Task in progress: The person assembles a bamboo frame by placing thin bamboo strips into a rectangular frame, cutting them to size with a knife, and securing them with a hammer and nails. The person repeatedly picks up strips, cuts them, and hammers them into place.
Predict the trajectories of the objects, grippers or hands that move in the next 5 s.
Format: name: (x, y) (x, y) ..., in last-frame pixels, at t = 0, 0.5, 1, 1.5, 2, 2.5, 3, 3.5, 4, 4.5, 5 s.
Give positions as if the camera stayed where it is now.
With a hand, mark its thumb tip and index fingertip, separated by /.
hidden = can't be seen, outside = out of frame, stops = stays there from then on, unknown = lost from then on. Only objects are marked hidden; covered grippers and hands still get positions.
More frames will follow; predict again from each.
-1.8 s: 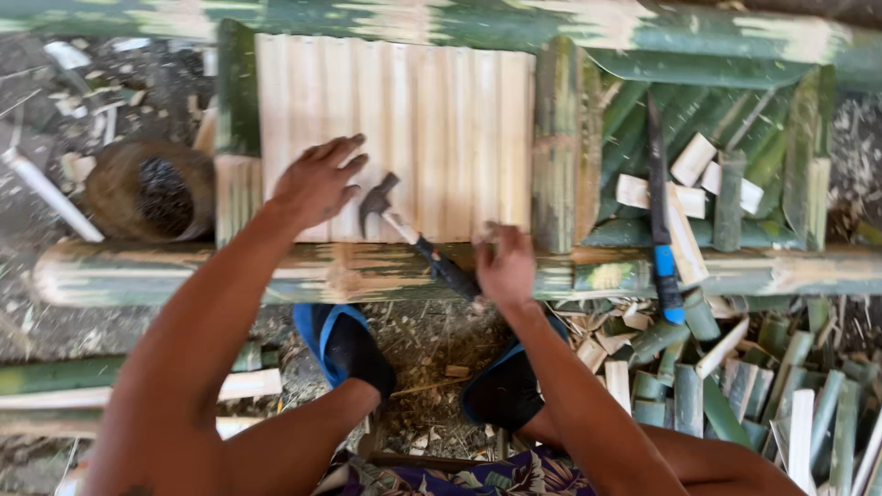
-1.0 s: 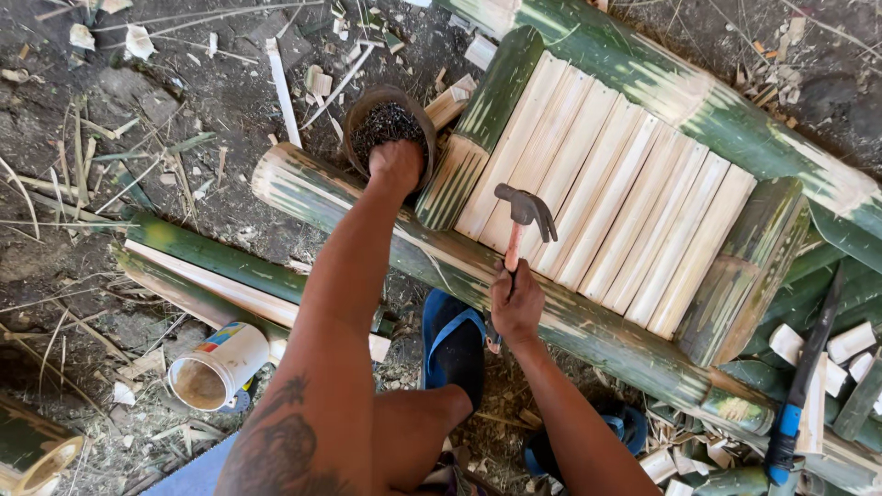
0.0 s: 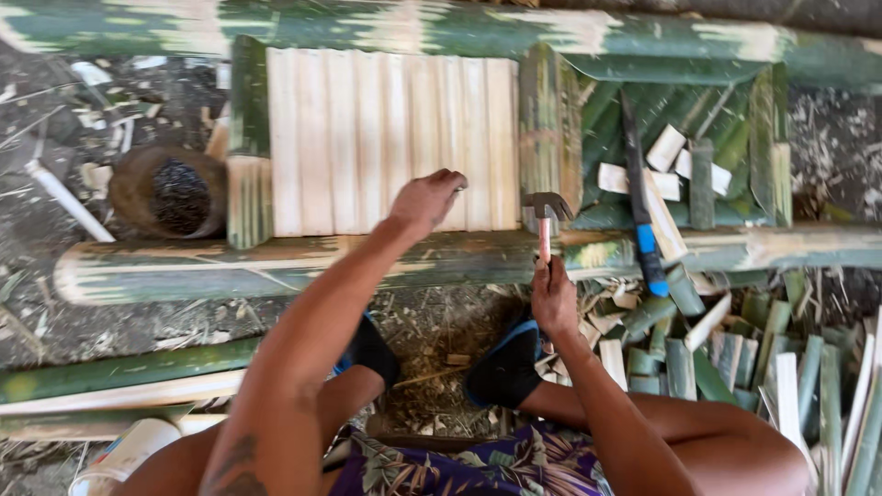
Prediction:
claw hammer with black grip: (544, 255) (550, 259) (533, 257) (554, 269) (520, 241) (355, 216) (356, 220) (462, 181) (534, 115) (551, 121) (535, 123)
left hand: (458, 192)/(461, 187) (498, 222)/(502, 214) (502, 217)/(501, 219) (483, 208)/(513, 178) (456, 210)/(486, 178) (188, 196)/(183, 180) (197, 204)/(201, 212) (409, 103)/(412, 92) (493, 72)/(492, 67) (502, 143)/(510, 102) (506, 145)/(506, 114)
right hand: (540, 262)/(543, 268) (550, 269)/(552, 267) (539, 270)/(540, 274) (543, 272)/(546, 268) (516, 255)/(524, 254) (349, 227)/(353, 235) (340, 226)/(346, 235) (455, 181)/(448, 190) (534, 115)/(532, 119) (546, 119)/(539, 123) (526, 127)/(526, 128)

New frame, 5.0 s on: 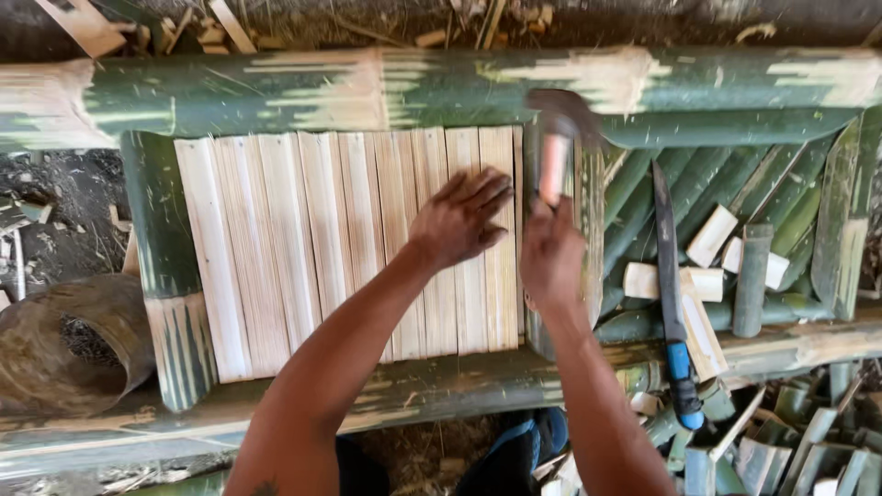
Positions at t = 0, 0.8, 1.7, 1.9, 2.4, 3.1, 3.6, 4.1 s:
claw hammer with black grip: (550, 193) (415, 228) stops
thin bamboo strip with green back: hidden hidden outside (387, 55) (502, 216) stops
left hand: (507, 230)/(510, 183) (224, 170)/(208, 143) (241, 198)/(227, 175) (214, 174)/(203, 157) (465, 266)/(462, 256) (500, 258)/(501, 199) (501, 241)/(496, 194) (498, 240)/(488, 196)
right hand: (536, 213)/(536, 207) (217, 140)/(205, 129) (110, 46)/(102, 16) (402, 153)/(408, 137) (495, 250)/(513, 233) (491, 319)/(511, 303) (514, 309)/(516, 299) (503, 321)/(523, 286)

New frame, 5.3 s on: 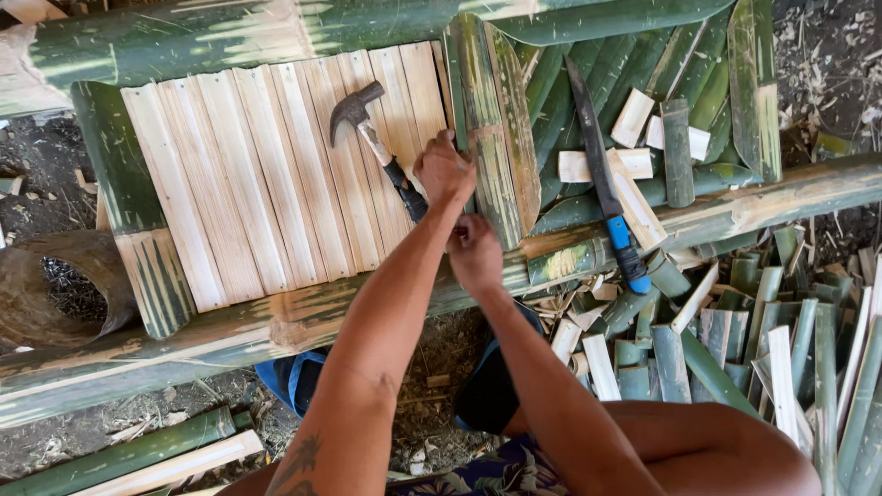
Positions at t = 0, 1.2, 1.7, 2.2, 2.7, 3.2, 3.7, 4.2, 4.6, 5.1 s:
long knife with blue handle: (605, 183) (697, 255) (688, 279) (674, 238) (622, 163) (566, 229) (660, 161) stops
thin bamboo strip with green back: (458, 127) (637, 344) (675, 387) (678, 337) (816, 456) (641, 347) (471, 163) (457, 140) (447, 133) (444, 133)
left hand: (470, 138)/(451, 135) (577, 297)/(598, 277) (597, 307)/(625, 302) (592, 296)/(613, 286) (662, 350)/(682, 317) (584, 273)/(602, 260) (467, 209)/(485, 194) (467, 182)/(454, 129) (468, 191)/(445, 126) (465, 188)/(446, 124)
right hand: (452, 231)/(461, 222) (699, 440)/(734, 392) outside/(784, 454) (720, 443)/(769, 428) (653, 353)/(695, 328) (568, 285)/(586, 268) (506, 233)/(513, 212) (479, 228)/(482, 214) (471, 233)/(475, 214) (462, 231)/(465, 206)

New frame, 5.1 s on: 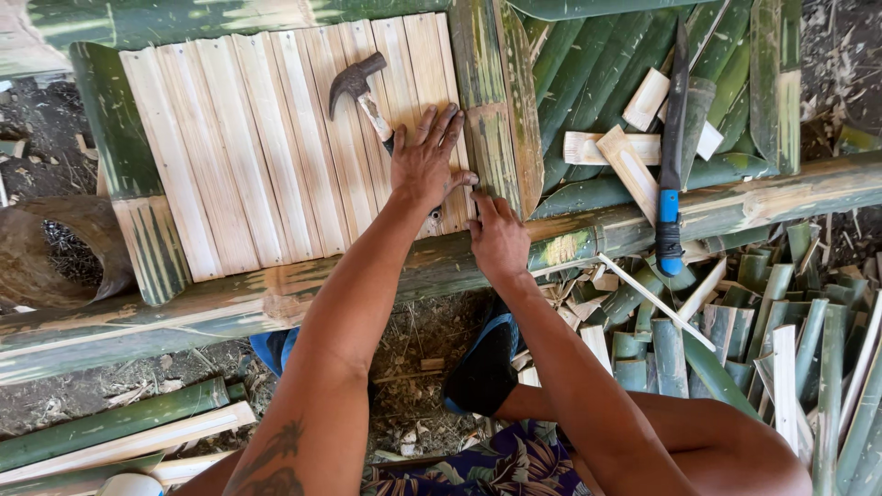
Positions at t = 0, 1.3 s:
claw hammer with black grip: (386, 135) (216, 262)
thin bamboo strip with green back: (458, 117) (376, 183)
left hand: (476, 178)/(460, 113) (133, 254)/(131, 254)
right hand: (471, 221)/(475, 197) (253, 291)/(271, 286)

